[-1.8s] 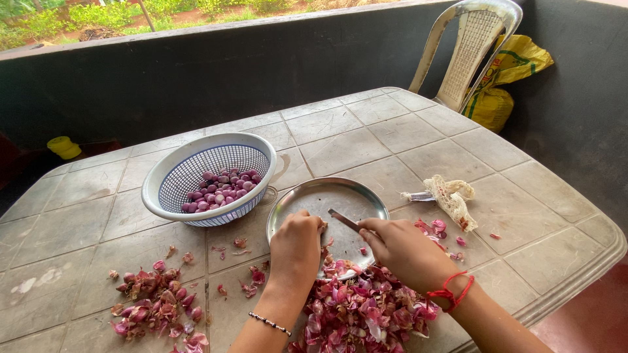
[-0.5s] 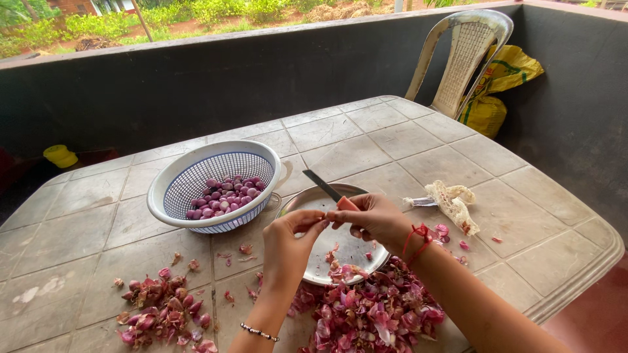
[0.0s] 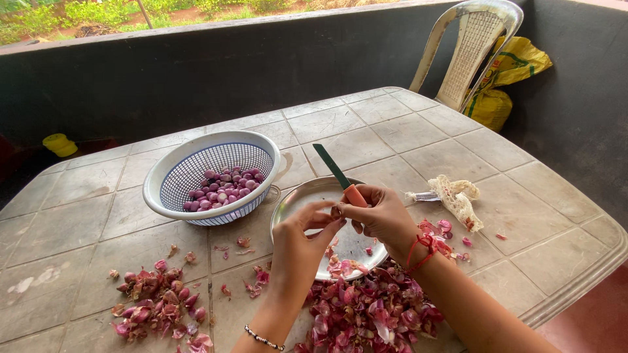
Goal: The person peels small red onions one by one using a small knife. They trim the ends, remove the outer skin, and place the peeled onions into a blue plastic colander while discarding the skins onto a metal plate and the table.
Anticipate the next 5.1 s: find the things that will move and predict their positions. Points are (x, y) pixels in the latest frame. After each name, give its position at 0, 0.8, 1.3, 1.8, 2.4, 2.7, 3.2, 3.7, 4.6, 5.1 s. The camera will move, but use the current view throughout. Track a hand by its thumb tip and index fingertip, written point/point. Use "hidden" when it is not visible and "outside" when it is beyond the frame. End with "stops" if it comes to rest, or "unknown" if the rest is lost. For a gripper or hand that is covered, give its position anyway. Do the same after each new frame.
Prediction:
small knife with orange handle: (341, 178) (374, 219) (348, 238) (323, 235) (332, 189) (334, 181) (362, 177) (331, 177) (338, 176) (337, 179)
small red onion: (337, 211) (327, 233) (316, 232) (310, 234) (326, 218) (330, 212) (333, 209) (326, 207) (330, 210) (332, 208)
left hand: (338, 224)/(335, 205) (325, 235)/(323, 230) (314, 234)/(312, 231) (309, 234)/(308, 232) (323, 221)/(325, 213) (327, 217)/(331, 206) (326, 215)/(332, 207) (321, 211)/(323, 199) (326, 214)/(330, 201) (327, 212)/(328, 199)
right hand: (339, 207)/(341, 207) (381, 241)/(372, 222) (356, 253)/(338, 229) (343, 258)/(328, 233) (331, 211)/(333, 218) (335, 211)/(335, 212) (370, 207)/(365, 205) (331, 209)/(331, 207) (334, 217)/(335, 209) (336, 213)/(335, 207)

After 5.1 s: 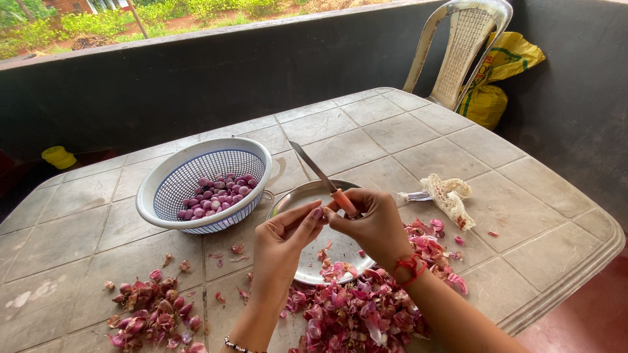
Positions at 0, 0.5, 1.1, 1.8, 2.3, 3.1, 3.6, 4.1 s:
small knife with orange handle: (327, 181) (333, 181) (333, 181) (316, 196) (313, 201) (325, 196) (327, 192) (329, 189)
left hand: (317, 215)/(319, 202) (319, 217)/(325, 202) (317, 218)/(322, 208) (318, 218)/(307, 189) (319, 221)/(321, 195) (318, 221)/(320, 210) (312, 219)/(318, 209) (309, 221)/(306, 203)

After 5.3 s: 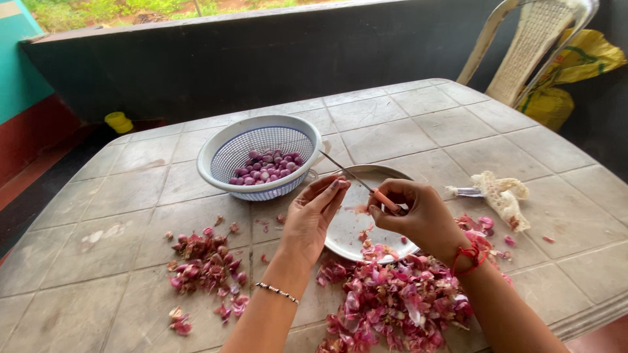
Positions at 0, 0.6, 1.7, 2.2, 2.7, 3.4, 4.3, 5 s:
small knife with orange handle: (365, 186) (434, 186) (353, 183) (361, 175) (350, 187) (362, 169) (360, 179) (357, 174)
small red onion: (342, 180) (369, 196) (361, 195) (366, 197) (362, 199) (366, 193) (365, 187) (359, 187)
left hand: (334, 187)/(336, 178) (360, 199)/(365, 191) (355, 195)/(357, 188) (359, 197)/(361, 189) (357, 197)/(360, 189) (353, 194)/(359, 183) (355, 192)/(357, 173) (352, 191)/(356, 180)
right hand: (373, 215)/(372, 210) (440, 209)/(436, 203) (368, 203)/(366, 200) (371, 202)/(369, 199) (370, 208)/(368, 205) (371, 197)/(368, 195) (369, 197)/(370, 185) (372, 197)/(368, 185)

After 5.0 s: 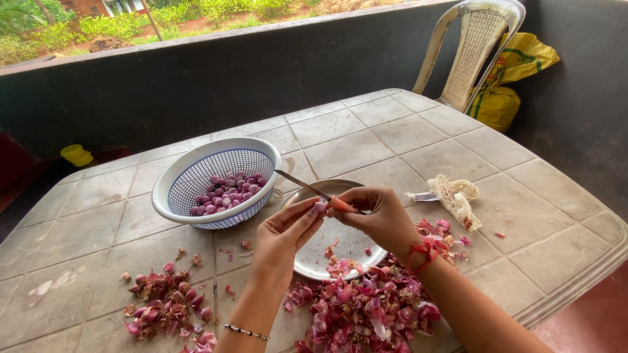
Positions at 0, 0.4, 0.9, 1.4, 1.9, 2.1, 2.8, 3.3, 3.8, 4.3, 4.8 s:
small knife with orange handle: (318, 193) (316, 207) (325, 197) (328, 202) (327, 190) (347, 186) (323, 206) (320, 215) (326, 218) (349, 201) (345, 184)
small red onion: (321, 207) (324, 212) (329, 212) (334, 218) (330, 220) (332, 220) (332, 213) (331, 216) (336, 218) (329, 213) (330, 212)
left hand: (313, 212)/(316, 200) (317, 215)/(320, 203) (320, 217)/(324, 204) (330, 224)/(331, 213) (332, 225)/(331, 209) (333, 227)/(331, 213) (331, 222)/(331, 206) (322, 220)/(326, 206) (326, 225)/(331, 214) (319, 221)/(326, 209) (325, 220)/(326, 208)
right hand: (335, 215)/(330, 202) (335, 221)/(334, 214) (339, 214)/(339, 205) (336, 222)/(335, 211) (341, 216)/(334, 208) (355, 209)/(351, 204) (340, 219)/(340, 210) (344, 228)/(344, 212) (343, 230)/(345, 218) (356, 216)/(355, 207) (352, 218)/(347, 210)

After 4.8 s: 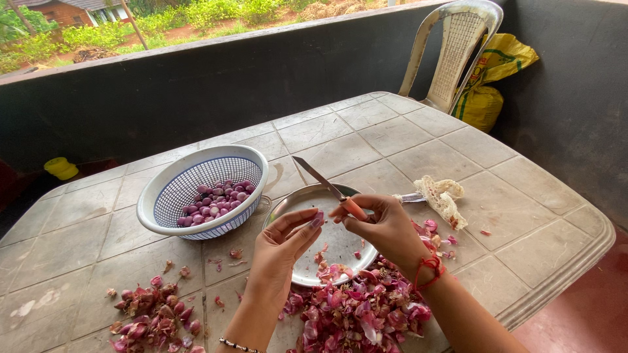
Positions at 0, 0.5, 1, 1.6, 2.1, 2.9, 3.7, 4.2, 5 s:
small knife with orange handle: (333, 189) (330, 193) (330, 206) (328, 206) (324, 202) (323, 202) (323, 206) (328, 200) (315, 216)
small red onion: (319, 218) (329, 218) (333, 220) (333, 225) (331, 224) (325, 222) (317, 220) (316, 223) (320, 225)
left hand: (314, 226)/(314, 214) (324, 229)/(326, 212) (328, 233)/(330, 215) (329, 229)/(332, 217) (331, 231)/(328, 215) (315, 225)/(321, 216) (309, 223)/(317, 214) (311, 224)/(317, 209) (317, 228)/(319, 215)

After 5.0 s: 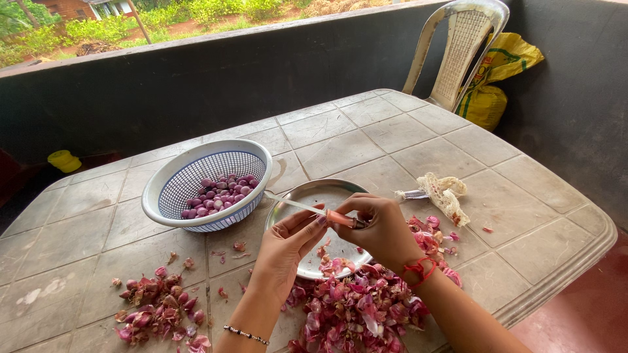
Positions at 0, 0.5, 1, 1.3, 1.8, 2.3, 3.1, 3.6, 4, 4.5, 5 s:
small knife with orange handle: (317, 211) (316, 212) (317, 210) (313, 215) (359, 191) (416, 195) (264, 171) (244, 132) (253, 215) (261, 232) hidden
small red onion: (322, 220) (328, 222) (323, 215) (318, 214) (317, 215) (328, 219) (272, 197) hidden hidden hidden hidden
left hand: (319, 222)/(320, 210) (323, 224)/(327, 213) (314, 218)/(319, 207) (311, 218)/(315, 205) (313, 215)/(321, 206) (323, 221)/(326, 210) (265, 198)/(268, 190) (251, 198)/(259, 202) (257, 198)/(283, 205) (268, 242)/(251, 255) (273, 230)/(267, 231)
right hand: (335, 227)/(333, 217) (336, 231)/(339, 218) (338, 231)/(339, 219) (335, 235)/(334, 224) (377, 210)/(373, 206) (422, 214)/(430, 205) (277, 205)/(283, 199) (246, 145)/(269, 153) (317, 196)/(308, 205) (332, 253)/(327, 266) (349, 250)/(343, 263)

